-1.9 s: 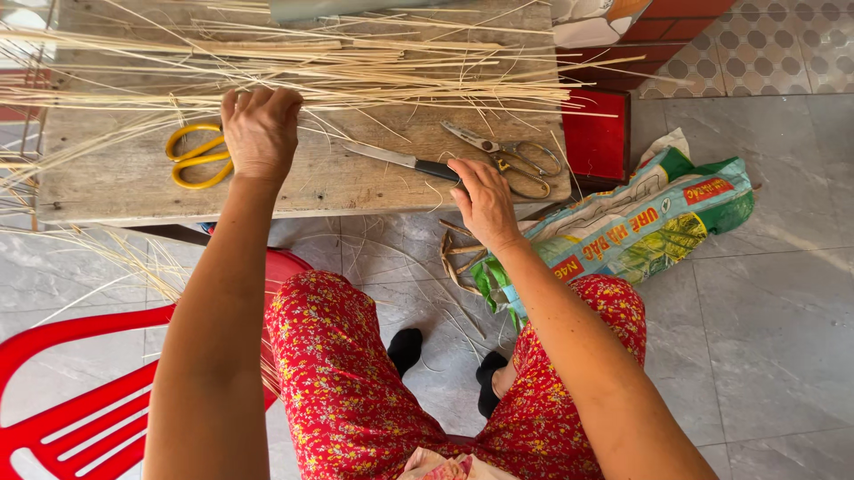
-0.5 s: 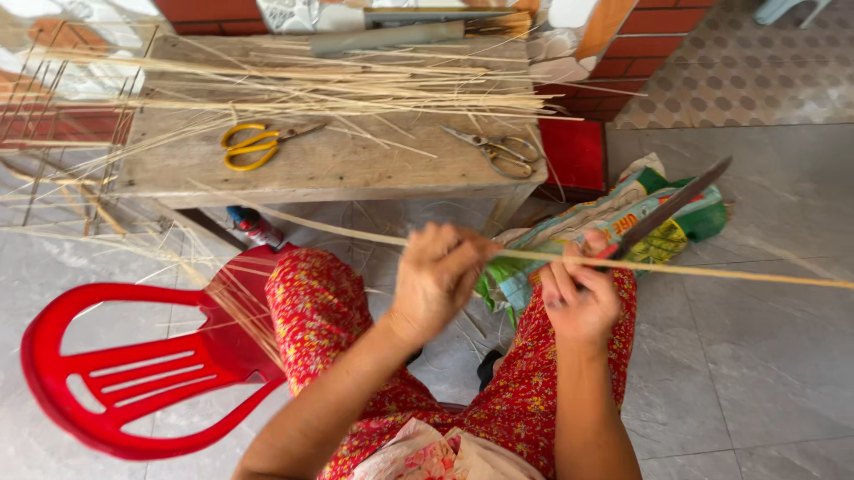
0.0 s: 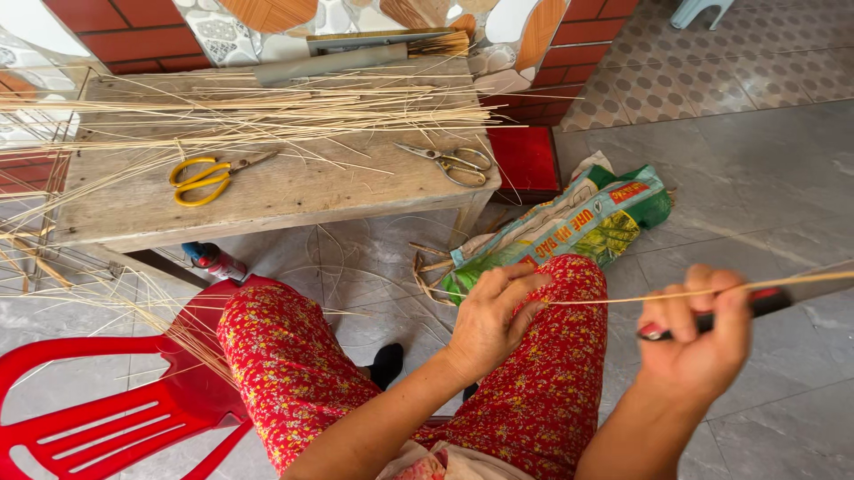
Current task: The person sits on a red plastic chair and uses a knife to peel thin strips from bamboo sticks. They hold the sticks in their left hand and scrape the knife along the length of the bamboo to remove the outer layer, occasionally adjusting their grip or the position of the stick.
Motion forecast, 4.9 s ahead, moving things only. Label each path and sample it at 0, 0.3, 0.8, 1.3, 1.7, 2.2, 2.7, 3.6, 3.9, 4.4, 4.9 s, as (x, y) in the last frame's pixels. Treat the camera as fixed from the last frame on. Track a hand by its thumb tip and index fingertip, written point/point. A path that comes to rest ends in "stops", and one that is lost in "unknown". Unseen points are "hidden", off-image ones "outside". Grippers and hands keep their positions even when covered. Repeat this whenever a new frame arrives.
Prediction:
black-handled knife: (774, 299) (645, 249) (507, 196) (511, 241) (525, 237) (438, 262) (371, 275) (372, 276) (377, 277) (379, 276) (385, 277)
long bamboo strip: (707, 291) (556, 244) (363, 184) (357, 228) (331, 220) (343, 250) (371, 256) (362, 256) (360, 255) (364, 254) (367, 252)
left hand: (537, 306)/(539, 281) (476, 287)/(468, 249) (369, 228)/(344, 187) (317, 220)/(317, 193) (283, 226)/(291, 206) (346, 240)/(328, 213) (387, 268)/(368, 241) (385, 270)/(366, 239) (379, 265)/(364, 238) stops

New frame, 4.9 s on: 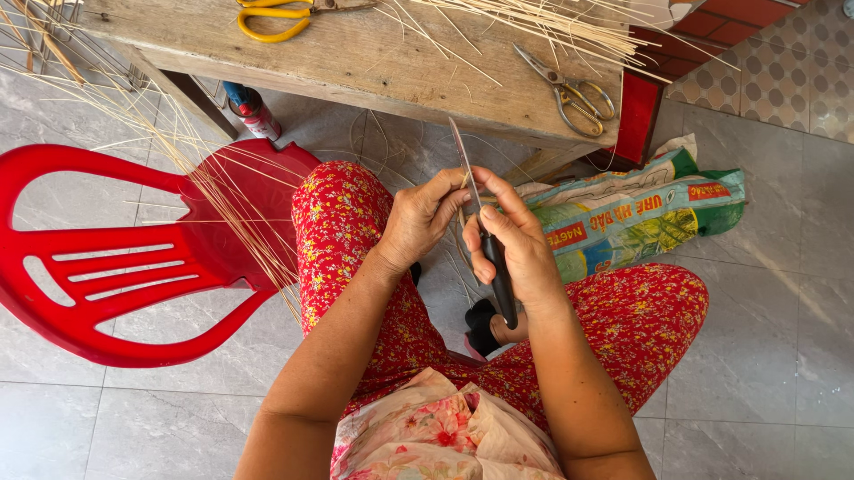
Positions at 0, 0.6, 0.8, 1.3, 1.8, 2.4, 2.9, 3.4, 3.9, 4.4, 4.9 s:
black-handled knife: (483, 224) (501, 224) (487, 235) (466, 237) (466, 208) (550, 179) (501, 196) (547, 222) (547, 235) (520, 240) (545, 241)
long bamboo strip: (467, 185) (477, 191) (470, 192) (449, 210) (490, 196) (503, 216) (490, 202) (588, 191) (593, 210) (605, 193) (617, 200)
left hand: (469, 196)/(472, 170) (477, 208)/(484, 194) (473, 200)/(480, 189) (437, 187)/(446, 209) (458, 220)/(458, 226) (396, 268)/(398, 270) (494, 219)/(488, 201) (476, 230)/(485, 228) (450, 271)/(452, 255) (509, 241)/(511, 245) (462, 270)/(469, 274)
right hand: (488, 205)/(472, 168) (502, 210)/(489, 171) (490, 215)/(476, 181) (476, 239)/(466, 202) (468, 230)/(476, 200) (526, 196)/(530, 171) (496, 211)/(506, 182) (541, 221)/(549, 193) (539, 239)/(549, 211) (517, 247)/(523, 216) (539, 240)/(543, 215)

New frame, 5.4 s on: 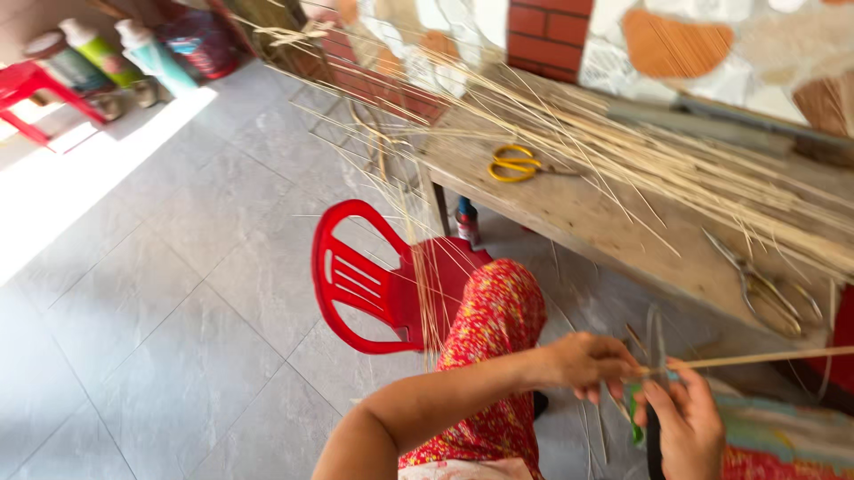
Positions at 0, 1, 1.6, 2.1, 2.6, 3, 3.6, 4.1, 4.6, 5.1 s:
black-handled knife: (657, 389) (658, 366) (661, 403) (670, 408) (662, 408) (659, 408) (659, 413) (653, 414) (658, 411) (656, 408)
long bamboo strip: (707, 363) (644, 371) (754, 376) (751, 387) (741, 389) (740, 390) (730, 390) (718, 384) stops
left hand: (630, 367)/(635, 371) (638, 365)/(640, 377) (642, 386)/(644, 400) (651, 396)/(650, 415) (638, 402)/(636, 423) (638, 396)/(639, 416) (642, 399)/(639, 419) (636, 405)/(634, 427) (643, 406)/(640, 431) (621, 405)/(614, 426)
right hand: (650, 387)/(664, 361) (653, 381)/(664, 357) (659, 405)/(669, 379) (668, 416)/(674, 392) (663, 415)/(665, 408) (658, 416)/(659, 398) (660, 424)/(661, 401) (655, 423)/(648, 413) (658, 416)/(659, 393) (656, 416)/(657, 393)

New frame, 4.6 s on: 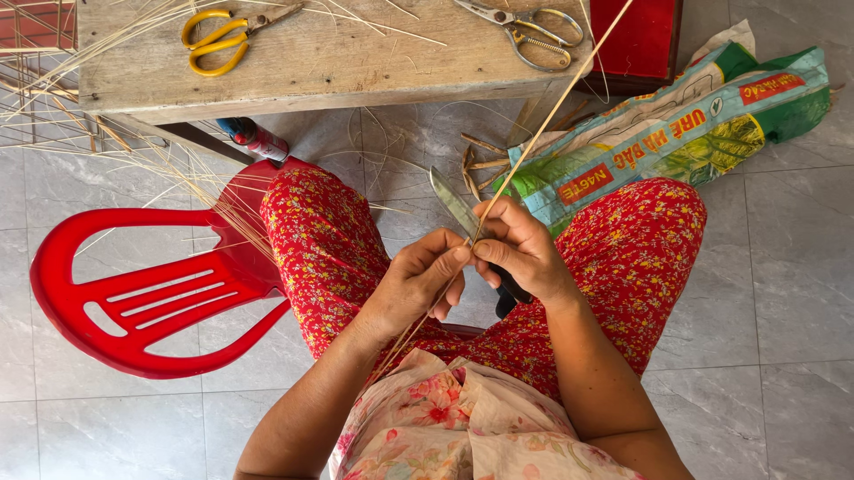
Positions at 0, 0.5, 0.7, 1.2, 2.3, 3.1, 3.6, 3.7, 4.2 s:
black-handled knife: (479, 236) (477, 234) (488, 223) (496, 213) (484, 219) (541, 185) (551, 180) (560, 179) (669, 149)
long bamboo strip: (507, 181) (507, 182) (507, 186) (506, 193) (498, 187) (515, 194) (511, 200) (495, 216) (436, 257)
left hand: (459, 246)/(472, 267) (446, 256)/(453, 278) (442, 269)/(447, 289) (452, 250)/(468, 259) (463, 226)/(472, 240) (411, 269)/(425, 285) (441, 253)/(451, 270) (424, 265)/(432, 283) (351, 295)/(362, 310)
right hand: (480, 241)/(473, 219) (479, 242)/(472, 220) (493, 224)/(488, 211) (496, 218)/(494, 206) (482, 222)/(478, 205) (537, 184)/(532, 176) (545, 180)/(538, 173) (562, 176)/(555, 167) (674, 143)/(664, 134)

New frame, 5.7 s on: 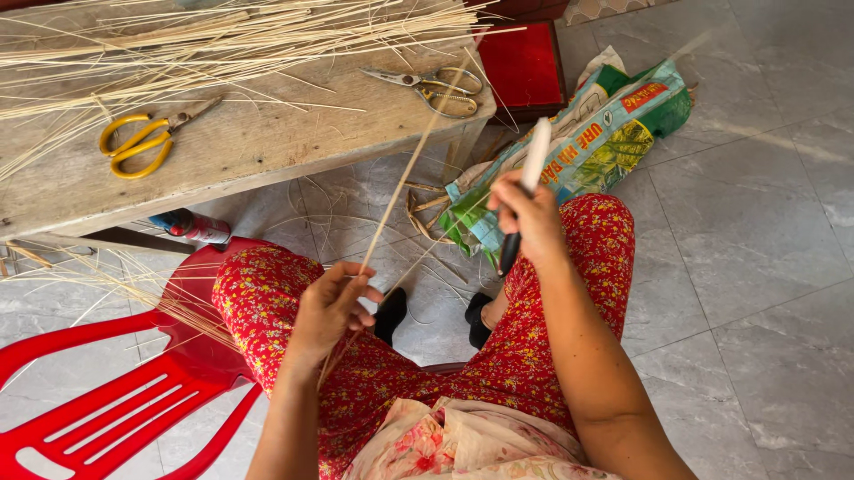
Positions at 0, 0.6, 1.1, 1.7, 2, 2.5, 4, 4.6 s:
black-handled knife: (524, 197) (755, 215) (766, 272) (743, 220) (728, 187) (591, 95) (530, 89) (603, 142)
long bamboo strip: (366, 267) (286, 247) (285, 241) (292, 242) (215, 234) (286, 230) (320, 225) (405, 242)
thin bamboo peel: (434, 247) (540, 269) (529, 305) (511, 314) (683, 129) (553, 97) (504, 93) (475, 94)
left hand: (361, 279)/(370, 275) (289, 268)/(305, 262) (284, 266)/(297, 252) (290, 258)/(298, 242) (233, 257)/(236, 241) (291, 252)/(290, 240) (312, 252)/(311, 241) (349, 291)/(351, 275)
right hand: (503, 186)/(503, 186) (775, 179)/(765, 184) (751, 244)/(746, 232) (525, 313)/(521, 309) (696, 165)/(689, 164) (576, 105)/(579, 104) (515, 97)/(513, 85) (602, 111)/(592, 112)

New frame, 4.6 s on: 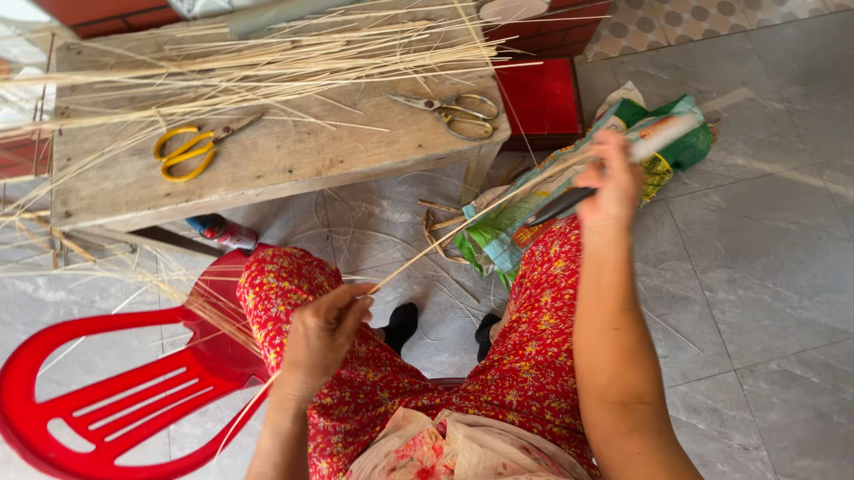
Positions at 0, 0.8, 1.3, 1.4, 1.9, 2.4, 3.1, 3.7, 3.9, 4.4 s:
black-handled knife: (614, 171) (637, 191) (671, 187) (670, 187) (459, 236) (469, 249) (446, 269) (427, 286) (427, 287) (429, 293)
long bamboo strip: (420, 256) (451, 209) (490, 200) (435, 191) (394, 241) (413, 226) (364, 232) (356, 239) (355, 245) (384, 242)
left hand: (365, 300)/(367, 285) (378, 239)/(381, 226) (246, 277)/(246, 267) (239, 274)/(237, 265) (367, 265)/(370, 242) (390, 244)/(394, 227) (354, 237)/(357, 229) (356, 245)/(358, 233) (353, 250)/(354, 237) (354, 254)/(357, 242)
right hand: (613, 141)/(603, 142) (652, 155)/(633, 154) (725, 151)/(708, 140) (712, 143)/(694, 132) (441, 213)/(430, 218) (469, 205)/(455, 215) (454, 273)/(423, 233) (416, 278)/(406, 234) (413, 282)/(415, 256) (415, 285)/(411, 252)

